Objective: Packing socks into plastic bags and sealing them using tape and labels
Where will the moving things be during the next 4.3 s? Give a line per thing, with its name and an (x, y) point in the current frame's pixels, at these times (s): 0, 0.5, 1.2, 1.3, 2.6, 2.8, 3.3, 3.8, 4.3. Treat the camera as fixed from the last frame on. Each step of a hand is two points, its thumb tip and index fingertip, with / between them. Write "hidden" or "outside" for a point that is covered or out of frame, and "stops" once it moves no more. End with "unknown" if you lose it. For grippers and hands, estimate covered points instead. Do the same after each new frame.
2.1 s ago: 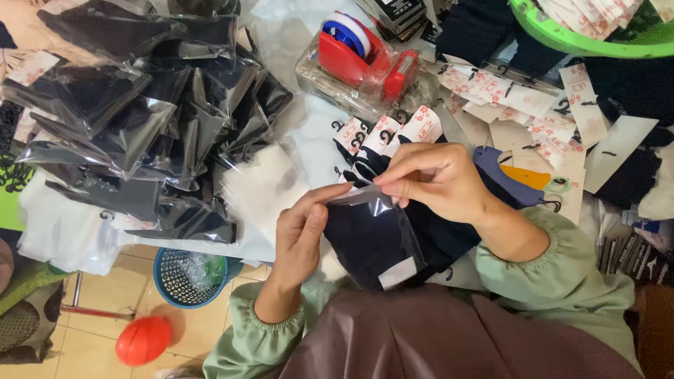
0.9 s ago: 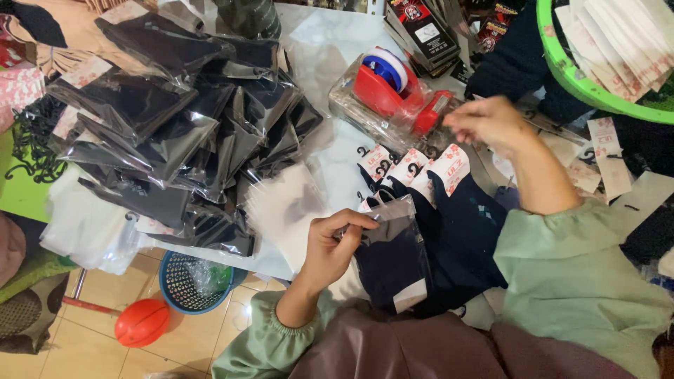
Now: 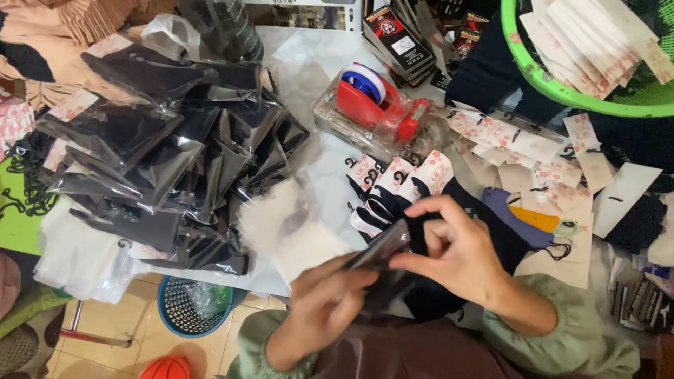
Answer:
navy socks packed in a clear bag: (379, 268) (153, 145) stops
navy sock pair with floral label: (474, 211) (474, 211) (474, 211) (474, 211) (482, 225) (452, 242) (427, 249) (399, 228) (374, 212)
clear plastic bag: hidden hidden (312, 246) (308, 247) (338, 195) (356, 208) (385, 201) (388, 195) (368, 201)
left hand: (360, 281)/(378, 279) (239, 187)/(247, 155) (305, 269)/(273, 267) (304, 270)/(273, 266) (330, 196)/(331, 200) (361, 203)/(366, 208) (390, 208)/(369, 167) (345, 215)/(394, 215) (341, 197)/(395, 178)
right hand: (394, 262)/(409, 215) (447, 210)/(468, 177) (457, 208)/(471, 164) (460, 199)/(473, 162) (457, 216)/(474, 188) (419, 234)/(431, 210) (424, 229)/(419, 227) (408, 329)/(400, 234) (389, 305)/(381, 235)

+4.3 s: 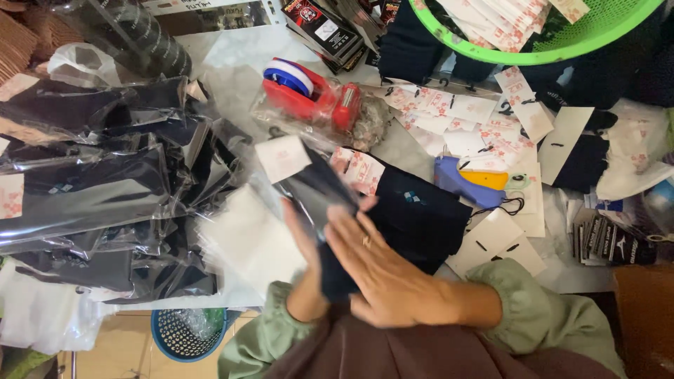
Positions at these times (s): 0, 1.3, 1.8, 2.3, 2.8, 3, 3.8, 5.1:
navy sock pair with floral label: (319, 211) (325, 231) (386, 224) (286, 211) (333, 244) (331, 249) (317, 252) (318, 259)
clear plastic bag: (314, 200) (326, 237) (390, 223) (288, 211) (338, 242) (337, 246) (322, 249) (323, 256)
left hand: (286, 202)/(338, 171) (292, 177)/(291, 167) (374, 257)/(359, 212) (239, 203)/(228, 192) (301, 212)/(323, 203) (308, 229)/(317, 222) (277, 228)/(291, 230) (285, 240)/(299, 244)
right hand: (352, 299)/(326, 233) (353, 324)/(357, 323) (394, 141)/(397, 145) (391, 241)/(374, 208) (345, 208)/(340, 200) (340, 206)/(332, 206) (339, 85)/(319, 81) (329, 70)/(325, 72)

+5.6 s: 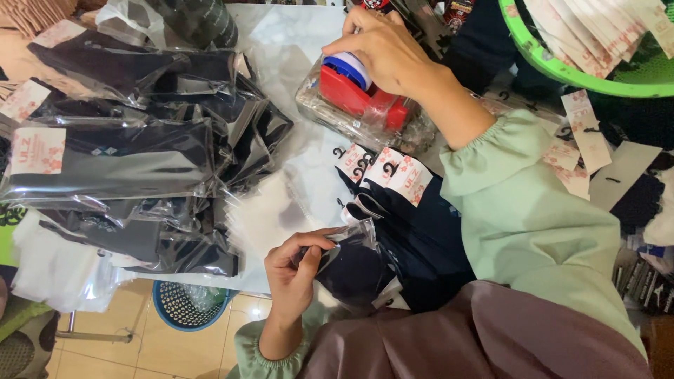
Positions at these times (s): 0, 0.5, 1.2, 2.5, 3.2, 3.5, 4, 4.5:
right hand: (347, 48)/(329, 55) (359, 59)/(348, 53) (360, 63)/(363, 65) (359, 69)/(355, 60) (347, 59)/(359, 69) (333, 54)/(364, 71) (354, 55)/(364, 65) (341, 51)/(370, 71)

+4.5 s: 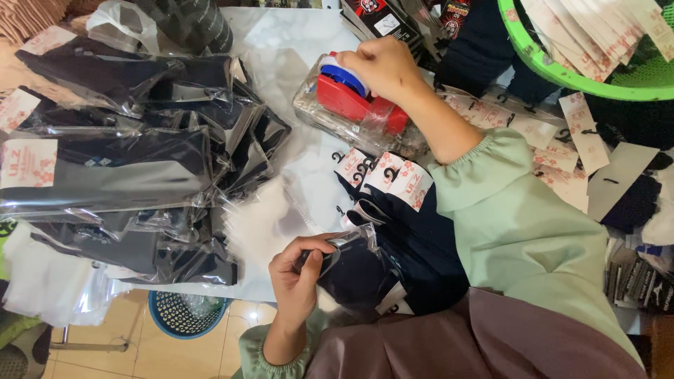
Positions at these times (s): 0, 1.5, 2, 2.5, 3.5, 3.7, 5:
right hand: (339, 56)/(368, 77) (356, 61)/(344, 54) (349, 57)/(356, 59) (361, 43)/(355, 51) (363, 70)/(367, 78) (363, 76)/(363, 85) (366, 63)/(374, 89)

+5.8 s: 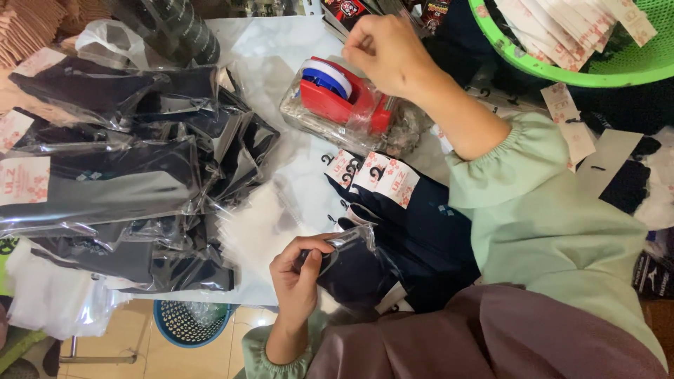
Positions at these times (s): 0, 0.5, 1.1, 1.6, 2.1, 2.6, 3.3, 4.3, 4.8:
navy sock pair with floral label: (358, 273) (359, 272) (360, 271) (361, 271) (363, 266) (360, 262) (358, 263) (388, 296) (386, 298)
clear plastic bag: (358, 268) (359, 268) (360, 267) (361, 267) (363, 262) (360, 258) (358, 259) (388, 291) (386, 294)
left hand: (318, 247)/(331, 251) (316, 247)/(329, 251) (318, 246)/(331, 250) (320, 245)/(333, 249) (320, 241)/(333, 245) (318, 239)/(331, 243) (316, 241)/(329, 244) (348, 259)/(363, 261) (336, 270)/(356, 269)
right hand: (344, 52)/(346, 57) (340, 73)/(347, 77) (340, 73)/(349, 79) (342, 71)/(354, 87) (333, 67)/(351, 83) (338, 72)/(346, 85) (396, 89)/(399, 104) (383, 247)/(378, 225) (401, 103)/(400, 112)

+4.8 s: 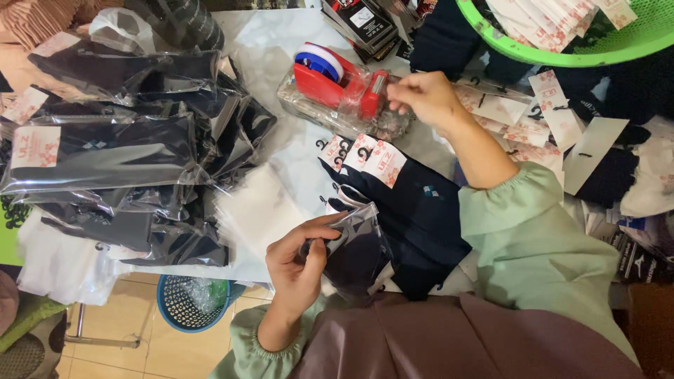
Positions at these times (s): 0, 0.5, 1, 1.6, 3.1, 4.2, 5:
navy sock pair with floral label: (358, 256) (350, 254) (349, 276) (71, 145) (91, 112) stops
clear plastic bag: (358, 252) (350, 250) (349, 272) (71, 145) (91, 112) stops
navy sock pair with floral label: (416, 200) (416, 200) (416, 200) (416, 200) (413, 231) (307, 203) (324, 186)
clear plastic bag: (261, 214) (261, 214) (261, 214) (261, 214) (297, 214) (337, 273) (321, 255)
left hand: (318, 238)/(337, 237) (314, 237)/(333, 234) (319, 261)/(337, 258) (153, 183)/(118, 143) (319, 209)/(320, 203) (338, 256)/(327, 246) (324, 300)/(289, 309)
right hand: (391, 88)/(390, 98) (397, 118)/(395, 126) (358, 244)/(409, 249) (417, 182)/(430, 205) (395, 238)/(401, 216) (415, 281)/(355, 248) (337, 184)/(331, 192)

